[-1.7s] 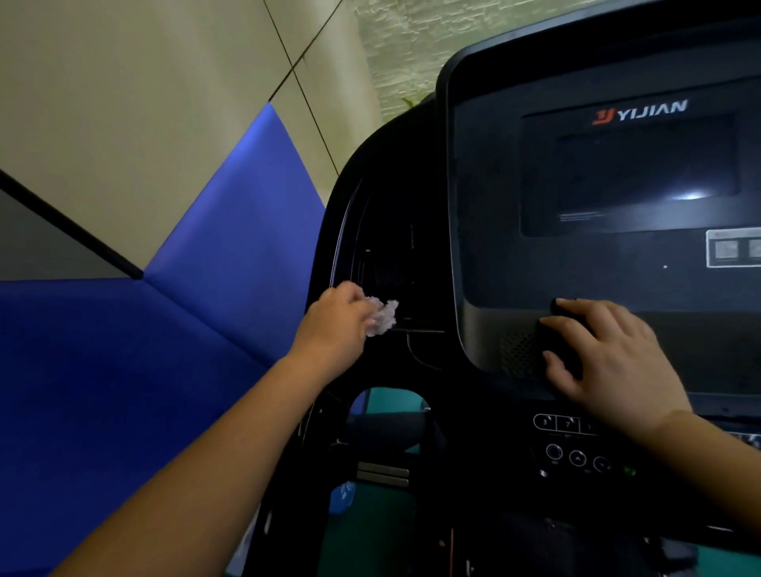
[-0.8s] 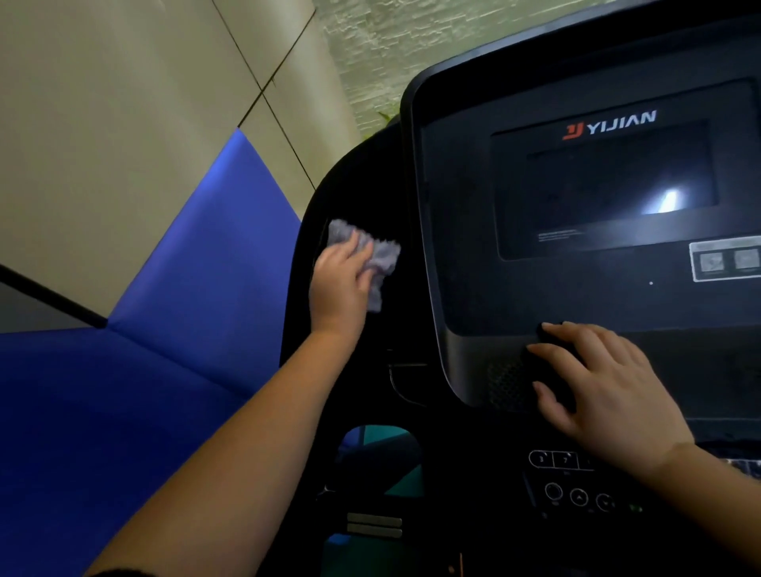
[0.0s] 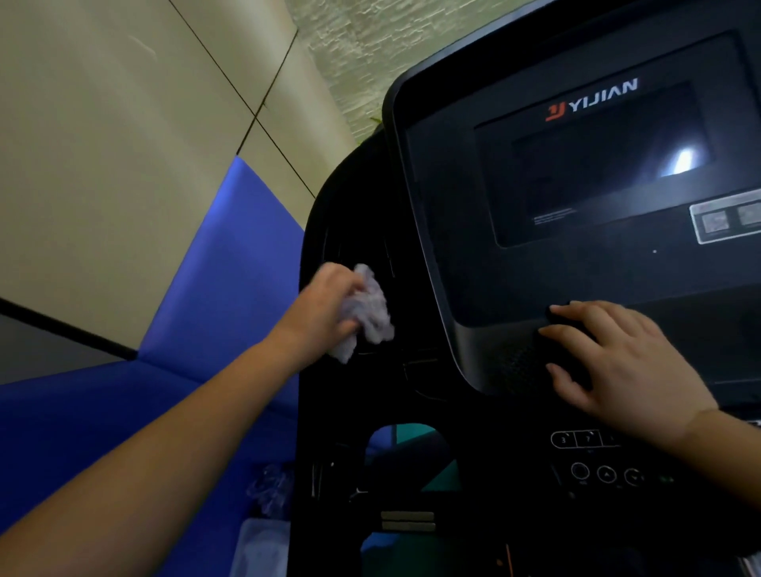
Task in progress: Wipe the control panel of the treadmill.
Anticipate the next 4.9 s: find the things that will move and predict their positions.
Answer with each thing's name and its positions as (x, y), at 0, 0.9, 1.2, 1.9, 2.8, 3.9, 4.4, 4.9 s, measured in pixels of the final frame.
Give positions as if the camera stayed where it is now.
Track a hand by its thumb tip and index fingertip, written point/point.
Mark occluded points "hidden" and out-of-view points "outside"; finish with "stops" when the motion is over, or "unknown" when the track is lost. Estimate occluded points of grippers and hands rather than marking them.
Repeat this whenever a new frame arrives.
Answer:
small gray cleaning cloth: (367, 310) (382, 338) (362, 347) (399, 347) (336, 275) (401, 355) (301, 407) (304, 505)
left hand: (357, 316)/(363, 292) (377, 344)/(389, 329) (338, 345)/(365, 336) (390, 347)/(406, 337) (321, 288)/(329, 271) (405, 350)/(408, 335) (288, 395)/(287, 367) (309, 522)/(271, 486)
right hand: (553, 363)/(552, 331) (554, 364)/(554, 332) (555, 365)/(554, 332) (556, 364)/(556, 333) (554, 362)/(556, 329) (554, 364)/(557, 331) (538, 377)/(530, 341) (460, 411)/(454, 354)

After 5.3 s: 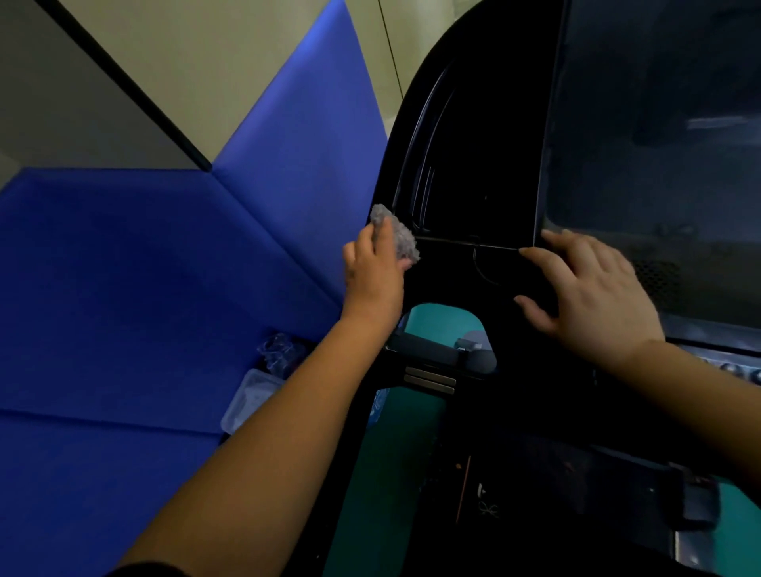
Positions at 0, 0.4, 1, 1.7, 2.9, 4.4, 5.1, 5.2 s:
small gray cleaning cloth: (397, 236) (358, 309) (301, 475) outside (373, 287) (397, 328) (374, 388) (374, 388)
left hand: (397, 258)/(381, 216) (355, 331)/(336, 291) (291, 509)/(264, 462) outside (362, 319)/(365, 279) (399, 347)/(389, 330) (372, 400)/(371, 386) (373, 399)/(371, 385)
right hand: (524, 296)/(534, 248) (523, 299)/(534, 247) (530, 311)/(534, 253) (526, 310)/(534, 256) stops

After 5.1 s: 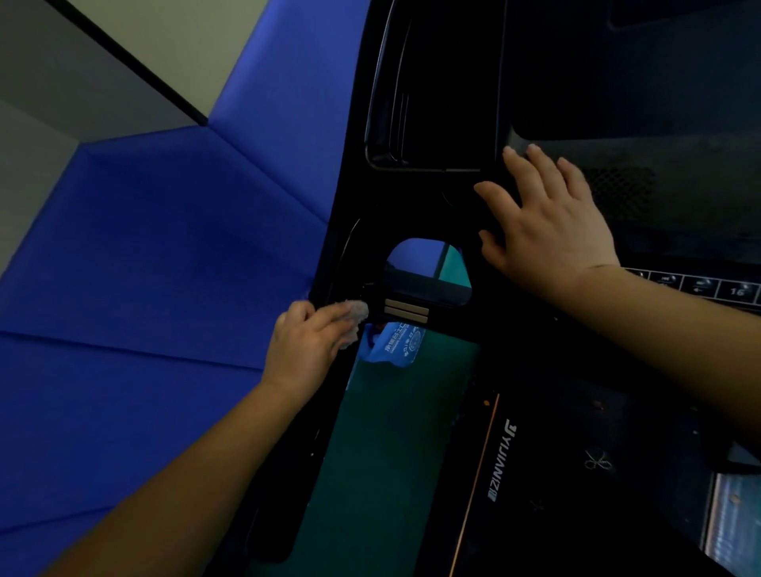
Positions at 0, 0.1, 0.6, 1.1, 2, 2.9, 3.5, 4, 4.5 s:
small gray cleaning cloth: (353, 319) (353, 318) (346, 365) (336, 395) (358, 443) (324, 402) (327, 402) (365, 332) (330, 451)
left hand: (349, 328)/(352, 317) (350, 327)/(353, 316) (339, 380)/(345, 361) (322, 411)/(335, 390) (346, 460)/(355, 434) (261, 458)/(264, 426) (263, 456)/(262, 426) (257, 464)/(265, 429) (261, 457)/(261, 425)
right hand: (487, 230)/(489, 177) (487, 229)/(488, 177) (486, 229)/(490, 176) (486, 231)/(488, 178) (358, 443)/(357, 411) (322, 427)/(327, 391) (315, 419)/(334, 388) (357, 335)/(353, 334) (323, 464)/(329, 439)

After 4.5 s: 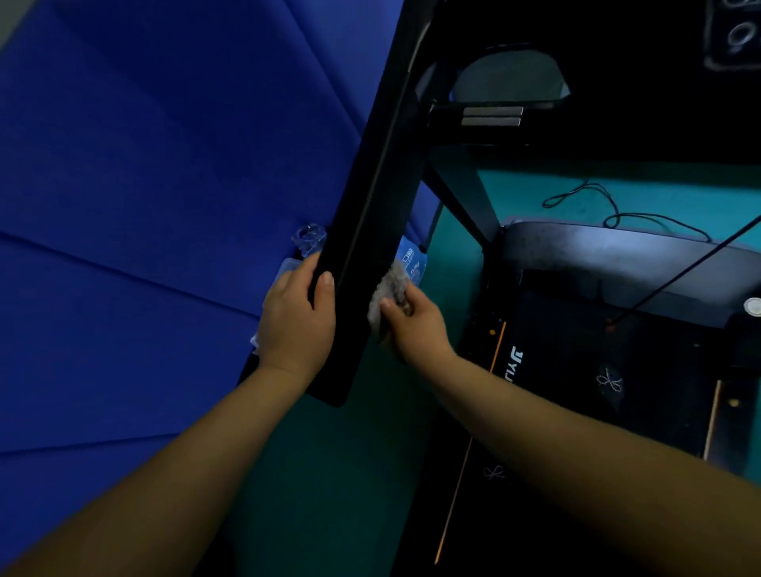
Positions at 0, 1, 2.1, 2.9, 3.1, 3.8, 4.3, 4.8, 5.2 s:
small gray cleaning cloth: (388, 295) (358, 382) (442, 98) (586, 124) (541, 192) (474, 202) (443, 238) (217, 245) (241, 288)
left hand: (322, 272)/(315, 248) (322, 272)/(314, 248) (321, 269)/(326, 253) (322, 271)/(320, 252) (321, 271)/(320, 252) (322, 271)/(318, 252) (323, 272)/(317, 251) (181, 230)/(219, 215) (212, 263)/(232, 254)
right hand: (382, 305)/(383, 286) (352, 392)/(367, 382) (461, 110)/(449, 96) (576, 156)/(593, 139) (541, 173)/(553, 182) (471, 175)/(473, 176) (441, 216)/(440, 209) (226, 261)/(209, 248) (247, 283)/(245, 268)

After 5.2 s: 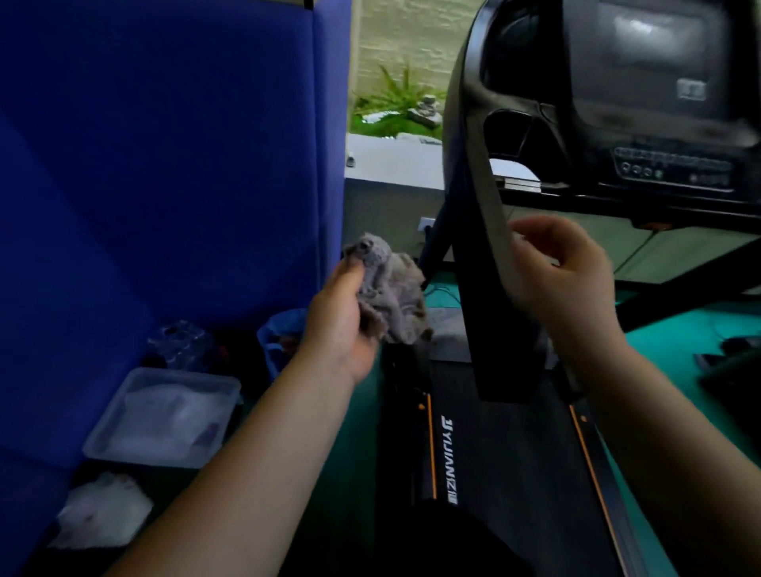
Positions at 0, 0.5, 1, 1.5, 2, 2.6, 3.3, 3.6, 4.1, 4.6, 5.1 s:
small gray cleaning cloth: (388, 289) (479, 333) (465, 246) (468, 215) (460, 133) (460, 243) (453, 252) (470, 315) (476, 330) (495, 380) (528, 276)
left hand: (356, 258)/(376, 252) (488, 354)/(475, 313) (461, 251)/(459, 234) (472, 216)/(474, 197) (460, 137)/(461, 126) (466, 255)/(465, 232) (448, 257)/(452, 247) (470, 327)/(470, 315) (464, 322)/(465, 303) (502, 395)/(513, 374) (538, 284)/(542, 265)
right hand: (509, 239)/(506, 225) (504, 266)/(510, 255) (500, 266)/(508, 254) (491, 245)/(509, 249) (482, 241)/(504, 249) (486, 243)/(507, 249) (490, 248)/(511, 251) (490, 251)/(511, 251) (517, 274)/(511, 258) (523, 280)/(514, 258) (544, 345)/(537, 327)

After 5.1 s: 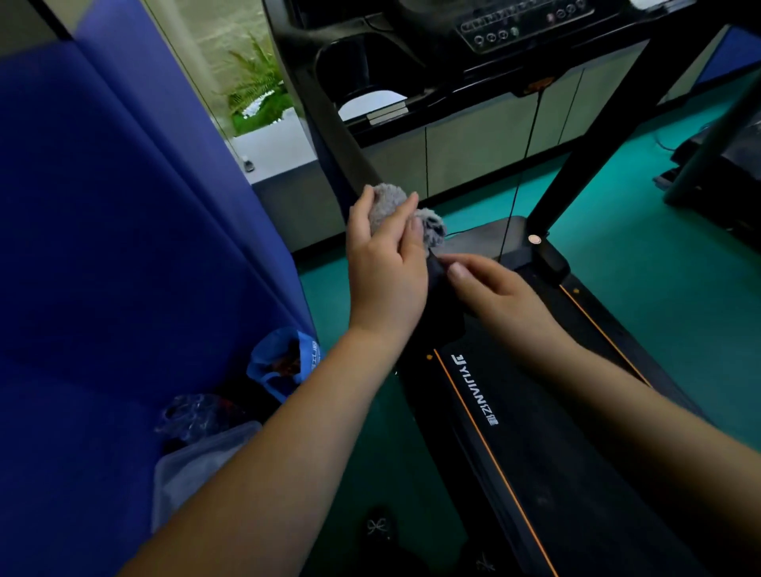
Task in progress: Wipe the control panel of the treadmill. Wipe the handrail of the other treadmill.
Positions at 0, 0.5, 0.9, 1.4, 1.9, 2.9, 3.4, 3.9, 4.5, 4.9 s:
small gray cleaning cloth: (402, 214) (357, 126) (387, 189) (434, 242) (436, 398) outside hidden hidden hidden hidden
left hand: (413, 218)/(413, 195) (348, 117)/(352, 133) (384, 182)/(394, 186) (425, 232)/(447, 231) (433, 413)/(442, 392) outside unknown
right hand: (444, 276)/(432, 261) (427, 317)/(431, 260) (435, 319)/(447, 271) (441, 380)/(458, 310) (469, 402)/(471, 341) outside unknown

